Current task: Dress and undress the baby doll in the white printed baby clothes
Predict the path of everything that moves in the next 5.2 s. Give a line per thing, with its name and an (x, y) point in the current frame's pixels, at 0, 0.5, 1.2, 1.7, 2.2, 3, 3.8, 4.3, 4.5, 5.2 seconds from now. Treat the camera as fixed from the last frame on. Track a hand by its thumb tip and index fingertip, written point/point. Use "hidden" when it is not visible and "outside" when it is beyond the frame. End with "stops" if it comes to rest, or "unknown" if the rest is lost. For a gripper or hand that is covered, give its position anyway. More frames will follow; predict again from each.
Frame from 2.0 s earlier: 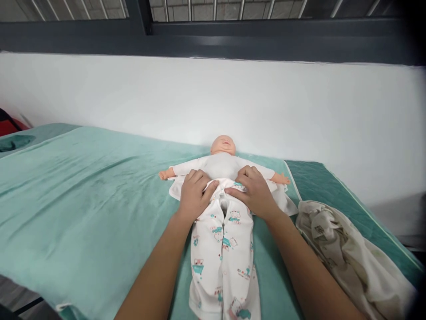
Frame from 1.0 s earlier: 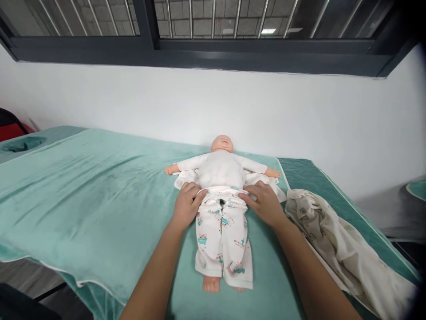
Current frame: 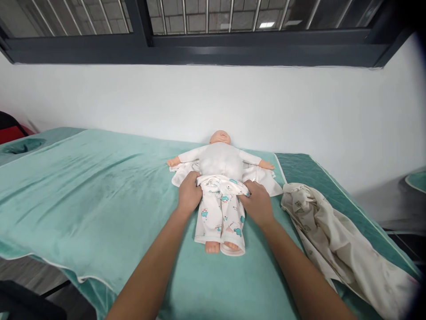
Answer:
baby doll: (220, 164) (220, 164) (220, 164) (220, 164) (220, 164) (220, 164) (220, 164) (220, 164) (220, 164) (223, 175)
white baby pants with teal print: (220, 211) (221, 216) (221, 220) (219, 217) (222, 211) (219, 223) (185, 270) hidden hidden (177, 237)
left hand: (197, 187)/(201, 181) (197, 211)/(200, 208) (197, 209)/(200, 205) (198, 203)/(202, 197) (198, 204)/(201, 200) (213, 271)/(211, 231) unknown
right hand: (242, 192)/(243, 194) (241, 194)/(239, 194) (236, 215)/(239, 211) (230, 218)/(236, 213) (234, 232)/(235, 207) (224, 255)/(237, 236) unknown

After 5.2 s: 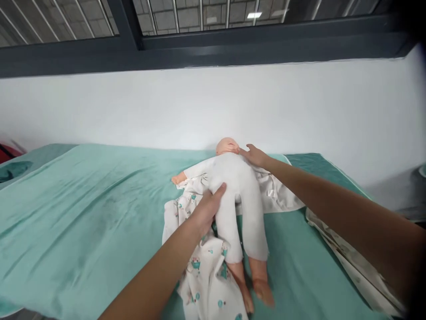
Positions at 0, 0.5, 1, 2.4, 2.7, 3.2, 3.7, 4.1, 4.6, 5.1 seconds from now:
baby doll: (234, 185) (196, 176) (139, 177) (134, 181) stops
white baby shirt with teal print: (274, 193) (274, 193) (274, 193) (296, 255) (281, 268) (274, 299) outside (255, 310) (285, 297) hidden
right hand: (237, 148)/(246, 145) (202, 144)/(212, 144) (154, 152)/(160, 149) unknown

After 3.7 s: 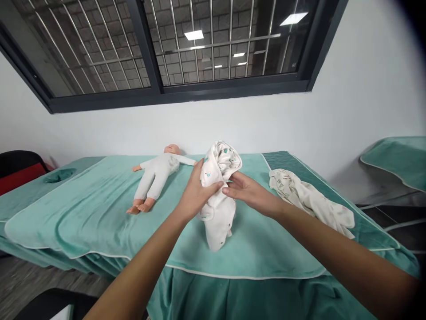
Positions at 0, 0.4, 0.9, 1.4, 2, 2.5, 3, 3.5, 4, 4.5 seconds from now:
white baby pants with teal print: (220, 182) (228, 196) (220, 187) (238, 172) (246, 182) (229, 179) (239, 192) (244, 175) (239, 178) (229, 199)
white baby shirt with teal print: (219, 224) (231, 218) (246, 210) hidden hidden hidden hidden hidden hidden hidden
left hand: (223, 183)/(212, 158) (228, 186)/(216, 160) (209, 174)/(201, 155) (227, 185)/(237, 167) (243, 204)/(230, 180) (225, 193)/(215, 175) (218, 194)/(224, 179) (214, 171)/(216, 161) (210, 171)/(212, 163) (218, 189)/(217, 179)
right hand: (225, 189)/(215, 172) (233, 189)/(226, 174) (249, 189)/(250, 192) (258, 167)/(249, 172) (261, 171)/(249, 164) (249, 181)/(254, 163) (253, 177)/(252, 180) (262, 156)/(256, 158) (263, 160)/(258, 162) (255, 180)/(252, 175)

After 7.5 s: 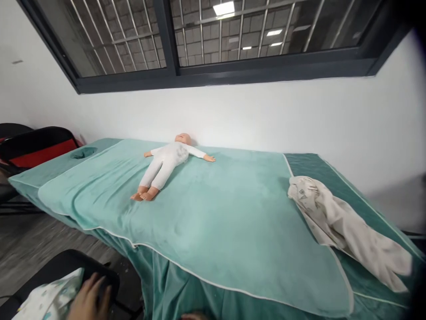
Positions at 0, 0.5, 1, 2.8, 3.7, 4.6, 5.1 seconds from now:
cream printed baby wrap shirt: (328, 220) (328, 220) (318, 220) (272, 185) (246, 189) (244, 212) (240, 216)
cream printed baby pants: (363, 242) (363, 242) (375, 240) (330, 200) (354, 215) stops

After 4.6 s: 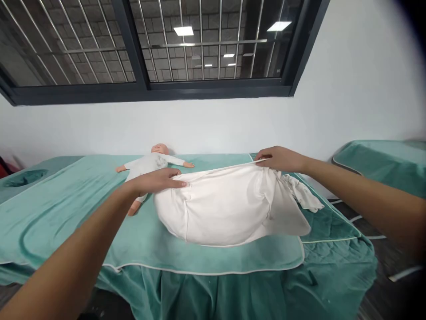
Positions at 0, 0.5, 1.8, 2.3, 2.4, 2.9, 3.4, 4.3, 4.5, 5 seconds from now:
cream printed baby wrap shirt: (225, 204) (223, 211) (221, 199) (221, 189) (221, 187) (222, 190) (222, 190) (221, 192) (219, 190) (216, 191)
right hand: (257, 163)/(256, 164) (224, 195)/(219, 191) (227, 180)/(231, 170) (226, 171)/(232, 163) (226, 171)/(233, 162) (224, 174)/(232, 167) (225, 173)/(232, 168) (221, 177)/(219, 174) stops

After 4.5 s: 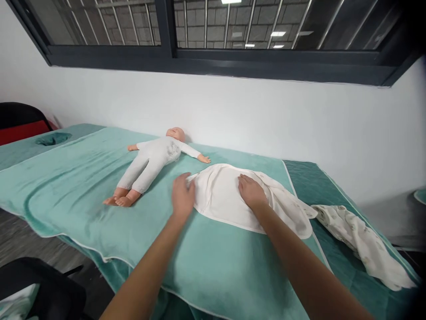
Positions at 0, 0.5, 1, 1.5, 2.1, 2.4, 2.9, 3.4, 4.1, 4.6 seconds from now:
cream printed baby wrap shirt: (234, 200) (231, 199) (232, 198) (240, 197) (239, 199) (239, 199) (250, 200) (246, 201) (236, 198) (237, 198)
left hand: (194, 182)/(193, 175) (177, 169)/(176, 169) (191, 177)/(188, 180) (243, 209)/(241, 210) (226, 216)/(230, 215) (228, 217)/(232, 216) (245, 213)/(250, 211) (200, 191)/(201, 195) (181, 195)/(181, 189) (202, 204)/(207, 194)
right hand: (241, 183)/(238, 177) (242, 183)/(238, 178) (242, 183)/(238, 178) (244, 182)/(240, 177) (240, 180)/(239, 180) (228, 177)/(231, 180) (236, 173)/(237, 172) (232, 169)/(227, 167) (210, 173)/(206, 167) (243, 190)/(243, 178)

